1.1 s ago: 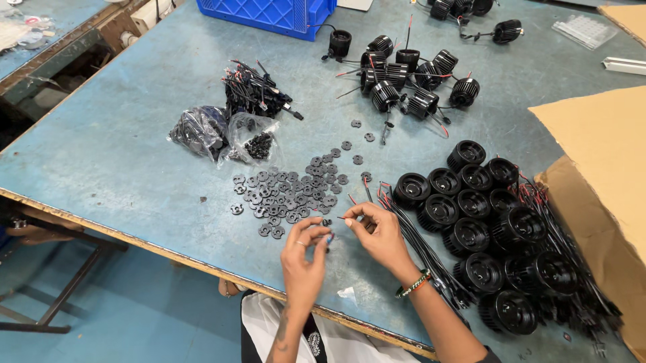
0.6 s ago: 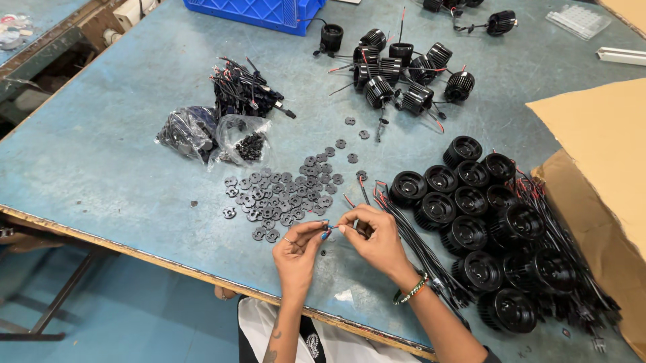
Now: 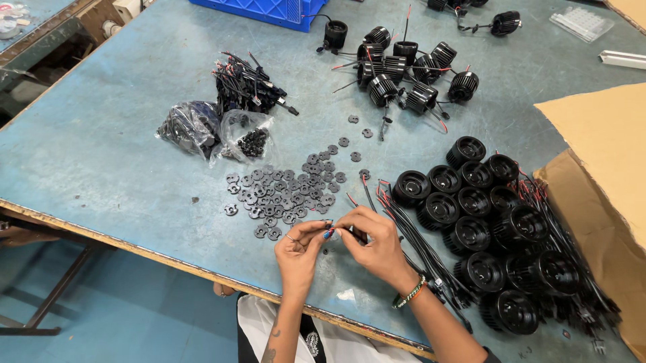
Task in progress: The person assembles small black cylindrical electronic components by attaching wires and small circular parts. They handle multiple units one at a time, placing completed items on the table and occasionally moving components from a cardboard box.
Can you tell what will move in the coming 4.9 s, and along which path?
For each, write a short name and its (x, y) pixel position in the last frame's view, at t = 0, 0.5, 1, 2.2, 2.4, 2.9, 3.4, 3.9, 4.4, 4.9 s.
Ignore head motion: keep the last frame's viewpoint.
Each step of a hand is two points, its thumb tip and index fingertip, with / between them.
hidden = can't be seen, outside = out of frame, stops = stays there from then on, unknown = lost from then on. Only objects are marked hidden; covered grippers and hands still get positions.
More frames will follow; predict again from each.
black cable with red wire tips: (360, 236) (361, 235) (360, 231) (343, 238) (340, 240) (336, 254) (348, 259) (382, 245) (372, 256) (372, 256)
small black grommet: (330, 229) (331, 228) (329, 226) (321, 227) (320, 229) (338, 234) (357, 239) (379, 246) (374, 257) (374, 257)
left hand: (323, 233)/(322, 223) (326, 234)/(325, 226) (322, 231)/(324, 222) (314, 229)/(314, 231) (313, 231)/(312, 232) (308, 230)/(304, 246) (289, 227)/(293, 243) (294, 228)/(301, 237) (297, 228)/(304, 240) (300, 226)/(307, 238)
right hand: (339, 230)/(339, 226) (341, 229)/(339, 225) (342, 228)/(339, 219) (329, 239)/(329, 230) (323, 242)/(324, 232) (318, 251)/(321, 244) (352, 273)/(357, 265) (407, 258)/(414, 251) (415, 249)/(426, 244) (413, 239)/(422, 241)

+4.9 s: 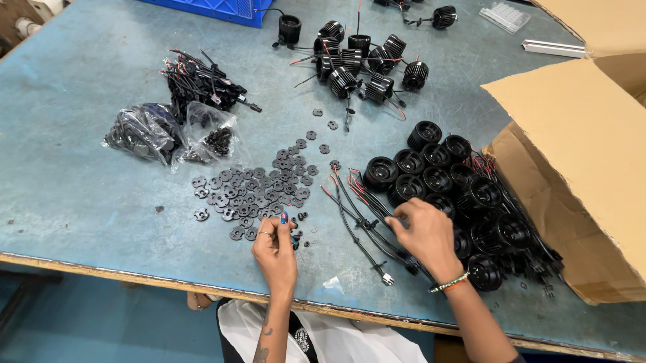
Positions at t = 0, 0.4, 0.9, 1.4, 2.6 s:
black cable with red wire tips: (394, 221) (414, 203) (433, 179) (370, 209) (336, 224)
left hand: (283, 219)/(291, 230) (286, 218)/(294, 228) (291, 219)/(298, 227) (294, 218)/(299, 226) (296, 220)/(295, 211)
right hand: (391, 219)/(399, 219) (409, 200)/(411, 192) (425, 169)/(417, 162) (366, 204)/(354, 200) (318, 224)/(319, 220)

